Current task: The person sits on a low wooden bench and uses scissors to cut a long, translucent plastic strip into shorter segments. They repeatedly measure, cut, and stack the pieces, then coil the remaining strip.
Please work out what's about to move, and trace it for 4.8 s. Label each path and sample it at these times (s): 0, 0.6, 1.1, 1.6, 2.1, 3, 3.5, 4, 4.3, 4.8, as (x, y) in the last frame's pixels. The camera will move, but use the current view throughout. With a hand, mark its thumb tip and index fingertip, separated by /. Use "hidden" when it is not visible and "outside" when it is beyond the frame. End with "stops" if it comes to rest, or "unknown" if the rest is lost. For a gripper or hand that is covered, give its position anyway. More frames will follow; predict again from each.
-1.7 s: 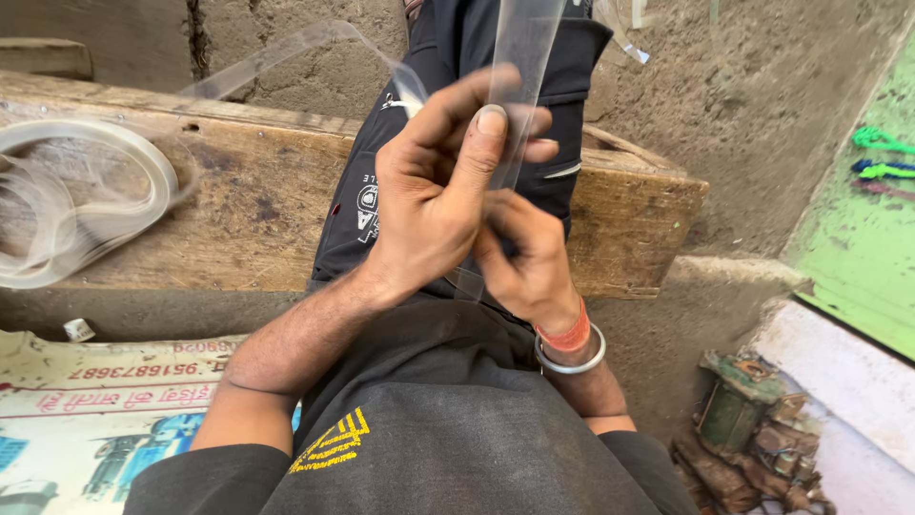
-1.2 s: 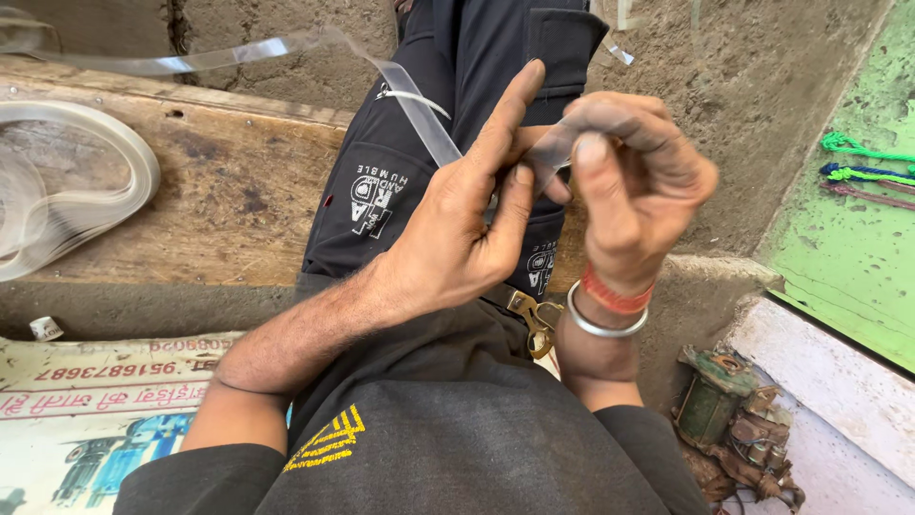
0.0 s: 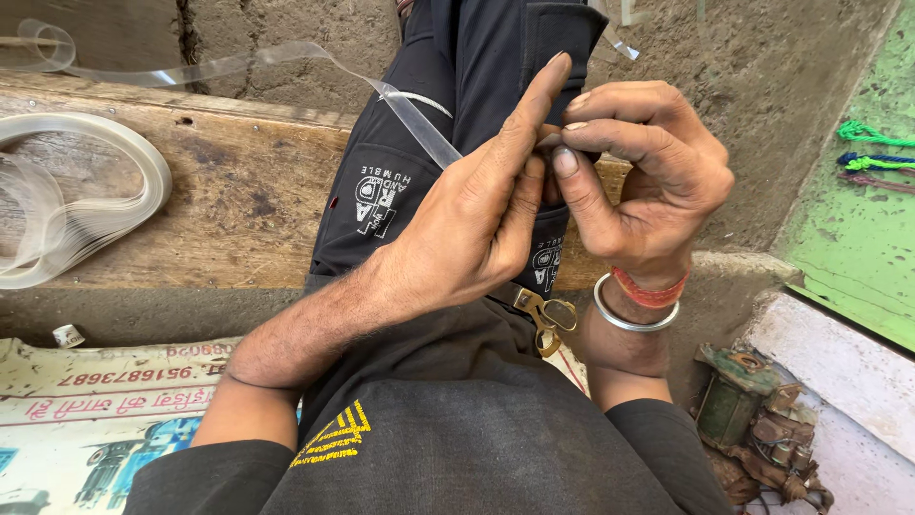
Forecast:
short translucent plastic strip: (550, 143) (544, 146) (554, 88) (459, 46) (446, 88) (338, 96) (325, 102) (266, 75) (285, 14) outside
left hand: (538, 167)/(543, 64) (541, 168)/(544, 65) (514, 158)/(557, 148) (470, 68)/(499, 29) (380, 5)/(401, 60) (349, 52)/(376, 122) (352, 78)/(360, 149) (310, 58)/(328, 133) (332, 4)/(345, 96) outside/(380, 86)

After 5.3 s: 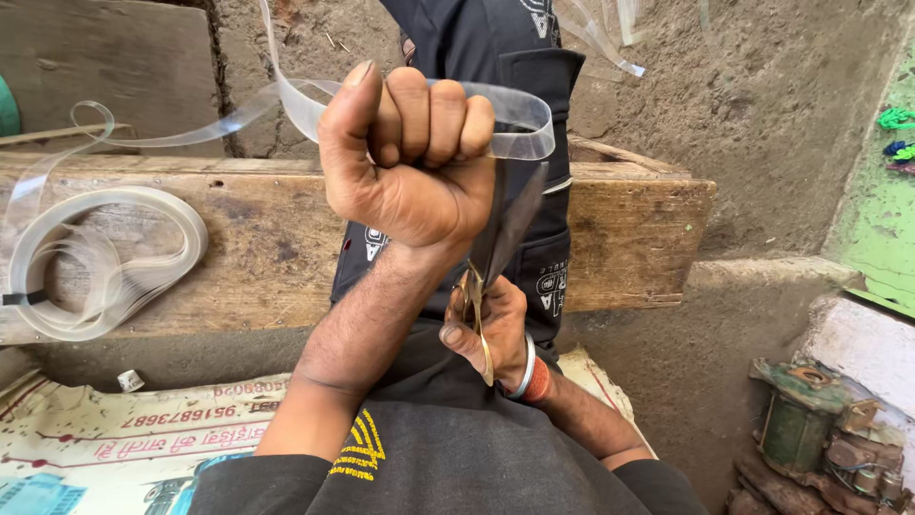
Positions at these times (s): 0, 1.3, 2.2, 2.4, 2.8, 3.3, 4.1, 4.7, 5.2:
coil of translucent plastic strip: (106, 262) (106, 262) (106, 262) (106, 262) (106, 262) (106, 262) (123, 260) (119, 270) (35, 404)
brass-handled scissors: (483, 272) (499, 235) (478, 235) (463, 241) (524, 321) stops
short translucent plastic strip: (312, 117) (315, 152) (307, 136) (271, 112) (506, 36) (611, 181) (673, 50) (646, 60) (669, 67)
left hand: (355, 80)/(384, 161) (364, 96)/(392, 182) (354, 80)/(379, 163) (303, 58)/(360, 136) (507, 95)/(546, 132) (580, 223)/(581, 183) (76, 284)/(21, 276) (81, 291)/(51, 265) (128, 356)/(71, 301)
right hand: (448, 332)/(459, 294) (448, 317)/(450, 266) (439, 296)/(450, 281) (442, 301)/(469, 293) (545, 369)/(561, 346) (614, 170)/(602, 173) (594, 73)/(588, 77) (607, 41)/(605, 45) (165, 348)/outside

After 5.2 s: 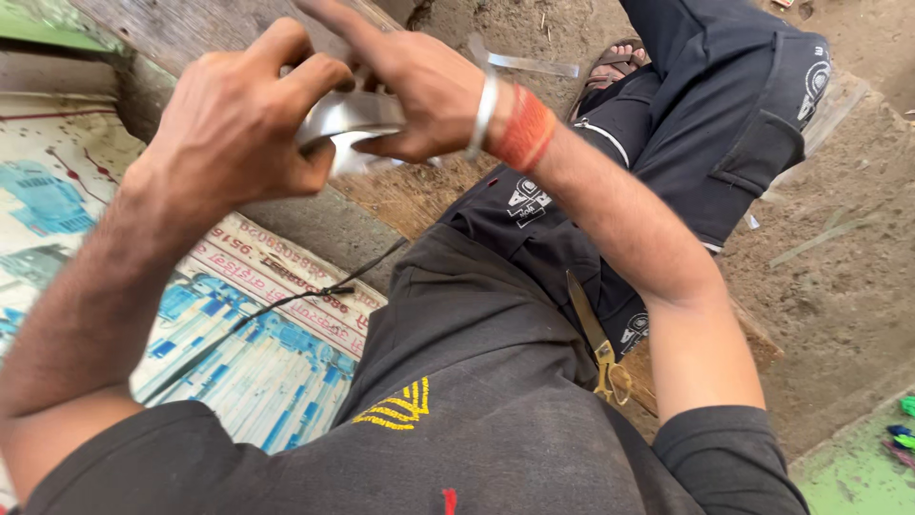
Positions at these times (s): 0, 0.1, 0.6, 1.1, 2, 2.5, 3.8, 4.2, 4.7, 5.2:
coil of translucent plastic strip: (350, 126) (355, 130) (446, 88) (685, 193) (740, 245) (738, 144) (722, 133) (840, 160) (654, 146) (626, 135)
left hand: (326, 143)/(341, 68) (329, 141)/(337, 68) (299, 26)/outside (485, 178)/(501, 140) (676, 312)/(745, 181) (621, 111)/(609, 96) (609, 44)/(573, 60) (676, 126)/(640, 111) (524, 17)/(509, 70) (485, 29)/(481, 68)
right hand: (361, 158)/(304, 7) (380, 149)/(354, 60) (533, 177)/(528, 97) (802, 286)/(831, 182) (752, 323)/(759, 236) (764, 323)/(776, 292) outside (763, 325)/(866, 303) (620, 205)/(636, 144) (615, 220)/(634, 163)

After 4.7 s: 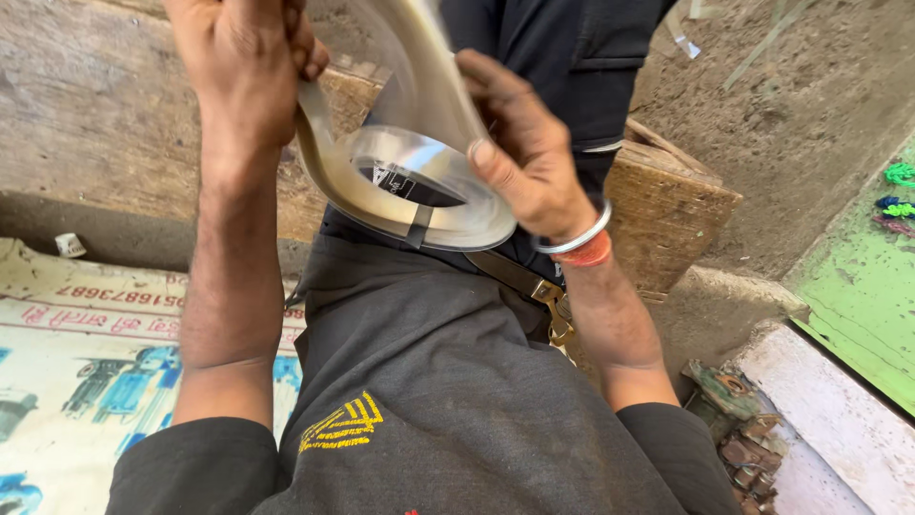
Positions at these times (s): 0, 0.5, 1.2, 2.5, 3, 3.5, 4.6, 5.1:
coil of translucent plastic strip: (403, 129) (407, 113) (522, 137) (575, 93) (527, 113) (568, 123) (574, 82) (571, 81)
left hand: outside/(281, 29) outside/(265, 29) (455, 102)/(423, 8) outside (463, 84)/(443, 84) (552, 126)/outside unknown
right hand: (471, 156)/(467, 66) (480, 168)/(486, 81) (595, 187)/(613, 120) (634, 178)/(643, 116) (618, 209)/(645, 170) (639, 198)/(650, 157) (624, 148)/(705, 110) (702, 105)/(756, 65)

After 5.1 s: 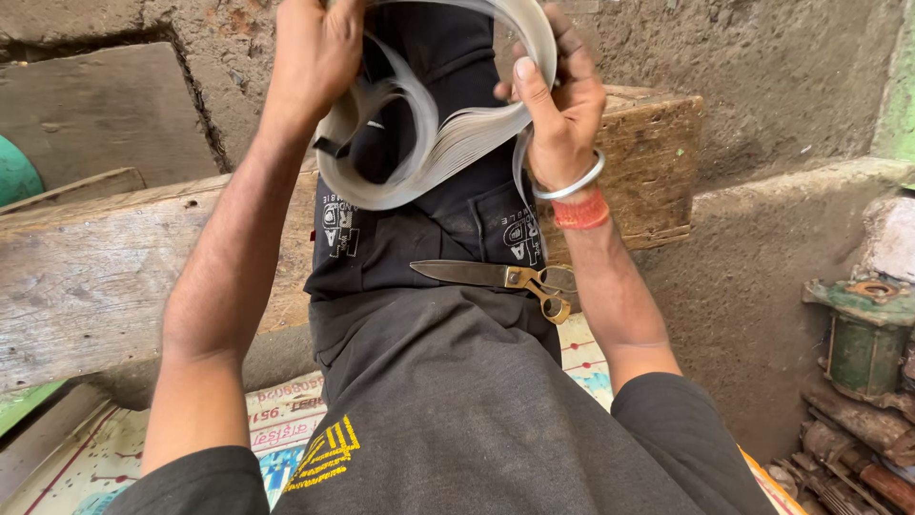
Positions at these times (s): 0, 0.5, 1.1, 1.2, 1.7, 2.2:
coil of translucent plastic strip: (429, 93) (420, 109) (425, 119) (427, 118) stops
left hand: outside/(354, 24) (397, 129)/(385, 49) (400, 89)/(387, 71) (406, 99)/(391, 77) (409, 99)/(387, 81) (419, 98)/(396, 78)
right hand: (522, 54)/outside (503, 17)/outside outside/(469, 3) outside/(467, 8) (459, 115)/(503, 38) (468, 131)/(499, 52)

